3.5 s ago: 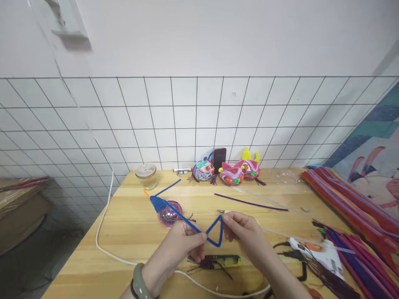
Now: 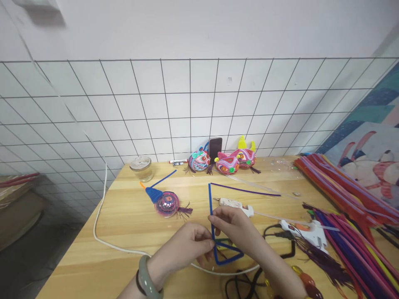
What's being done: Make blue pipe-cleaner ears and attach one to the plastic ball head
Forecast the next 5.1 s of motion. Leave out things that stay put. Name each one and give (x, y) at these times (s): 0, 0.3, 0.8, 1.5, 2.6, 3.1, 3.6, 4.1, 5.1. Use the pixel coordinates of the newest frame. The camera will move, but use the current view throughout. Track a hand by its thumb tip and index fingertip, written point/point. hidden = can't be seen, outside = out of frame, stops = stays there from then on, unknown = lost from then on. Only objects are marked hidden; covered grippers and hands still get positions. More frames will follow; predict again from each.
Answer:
blue pipe cleaner bent into a triangle: (216, 243) (215, 242) (206, 218) (211, 236) (205, 226) (193, 202) (197, 206) (191, 199) (209, 221)
white hot glue gun with a worn, stained barrel: (241, 209) (241, 209) (241, 209) (241, 209) (241, 209) (240, 212) (242, 210) (251, 194) hidden
left hand: (217, 245)/(214, 255) (216, 242)/(214, 252) (207, 218)/(204, 227) (208, 237)/(212, 251) (206, 225)/(206, 236) (195, 206)/(194, 210) (198, 209)/(199, 212) (191, 203)/(192, 207) (210, 224)/(209, 229)
right hand: (208, 216)/(212, 225) (207, 216)/(209, 226) (224, 208)/(221, 202) (206, 216)/(210, 226) (222, 206)/(217, 197) (244, 227)/(254, 237) (245, 217)/(248, 227) (249, 211)/(255, 221) (211, 220)/(208, 210)

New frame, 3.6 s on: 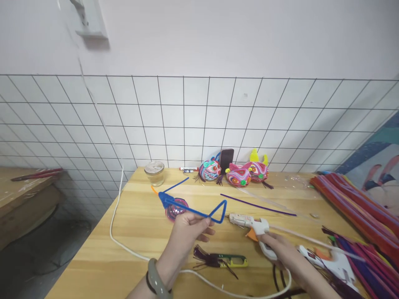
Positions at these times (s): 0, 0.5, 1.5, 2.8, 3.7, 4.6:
blue pipe cleaner bent into a triangle: (211, 215) (205, 208) (223, 232) (221, 218) (224, 220) (224, 222)
white hot glue gun with a worn, stained barrel: (255, 226) (266, 209) hidden (250, 221) stops
left hand: (213, 219)/(212, 222) (205, 211)/(205, 216) (224, 235)/(223, 241) (213, 218)/(212, 220) (216, 222)/(217, 222) (216, 221)/(216, 224)
right hand: (258, 233)/(261, 245) (264, 227)/(271, 238) (226, 231)/(223, 220) (226, 222)/(226, 229) (227, 222)/(230, 229) (227, 226)/(231, 232)

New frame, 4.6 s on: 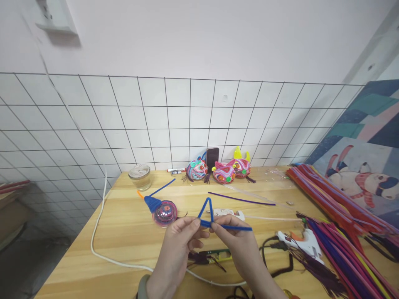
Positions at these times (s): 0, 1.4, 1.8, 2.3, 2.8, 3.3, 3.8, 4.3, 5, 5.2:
left hand: (201, 219)/(202, 222) (201, 219)/(203, 223) (201, 218)/(201, 221) (200, 218)/(201, 221) (200, 217)/(202, 220) (202, 217)/(203, 218) (201, 216)/(200, 213) (200, 236)/(210, 224) (199, 236)/(206, 224) (199, 234)/(204, 224)

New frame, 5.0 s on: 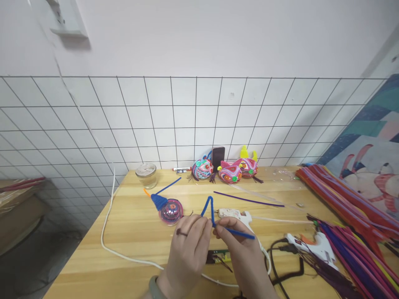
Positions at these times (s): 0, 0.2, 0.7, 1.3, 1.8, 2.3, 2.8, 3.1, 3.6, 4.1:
left hand: (206, 235)/(213, 224) (206, 233)/(211, 223) (206, 226)/(212, 219) (208, 220)/(211, 220) (207, 217)/(209, 220) (202, 213)/(206, 217) (203, 215)/(206, 218) (205, 215)/(209, 217) (208, 218)/(210, 220) (205, 215)/(211, 221)
right hand: (217, 227)/(220, 227) (216, 225)/(218, 222) (215, 224)/(215, 222) (214, 226)/(210, 223) (213, 228)/(207, 226) (219, 223)/(217, 220) (216, 223)/(216, 222) (217, 223)/(218, 222) stops

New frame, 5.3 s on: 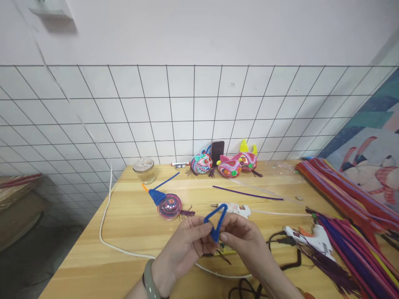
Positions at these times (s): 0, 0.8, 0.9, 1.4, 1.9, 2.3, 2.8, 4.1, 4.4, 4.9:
blue pipe cleaner bent into a triangle: (216, 223) (219, 228) (218, 228) (225, 234) (226, 235) (228, 222) (223, 221) (219, 221) (219, 218) (215, 218)
left hand: (212, 224)/(214, 231) (215, 229)/(217, 232) (217, 230)/(219, 233) (219, 234)/(222, 224) (220, 232)/(223, 228) (219, 225)/(219, 228) (216, 221)/(217, 229) (218, 225)/(221, 230) (217, 224)/(219, 230) (215, 222)/(215, 229)
right hand: (219, 236)/(221, 232) (223, 243)/(218, 250) (224, 243)/(217, 251) (221, 247)/(225, 250) (219, 247)/(218, 237) (221, 231)/(219, 229) (221, 232)/(216, 233) (219, 228)/(218, 234) (219, 226)/(220, 233) (223, 222)/(221, 239)

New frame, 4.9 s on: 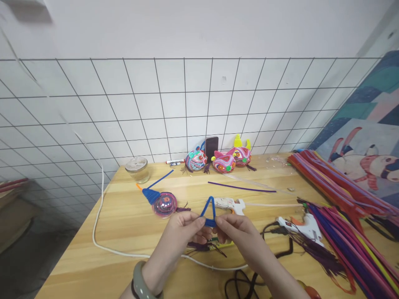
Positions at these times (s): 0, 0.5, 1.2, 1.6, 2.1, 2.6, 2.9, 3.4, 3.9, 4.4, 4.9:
left hand: (208, 218)/(209, 225) (205, 214)/(212, 221) (209, 224)/(215, 218) (207, 226)/(218, 216) (206, 227)/(220, 225) (204, 217)/(208, 214) (205, 216)/(209, 213) (209, 219)/(211, 216) (204, 216)/(208, 218) (204, 212)/(207, 217) (207, 215)/(209, 221)
right hand: (216, 218)/(215, 234) (216, 218)/(219, 231) (215, 223)/(210, 226) (214, 225)/(209, 227) (212, 224)/(210, 231) (224, 216)/(222, 221) (218, 215)/(217, 232) (215, 217)/(215, 227) (212, 220)/(213, 227) (217, 216)/(213, 225) (211, 219)/(214, 232)

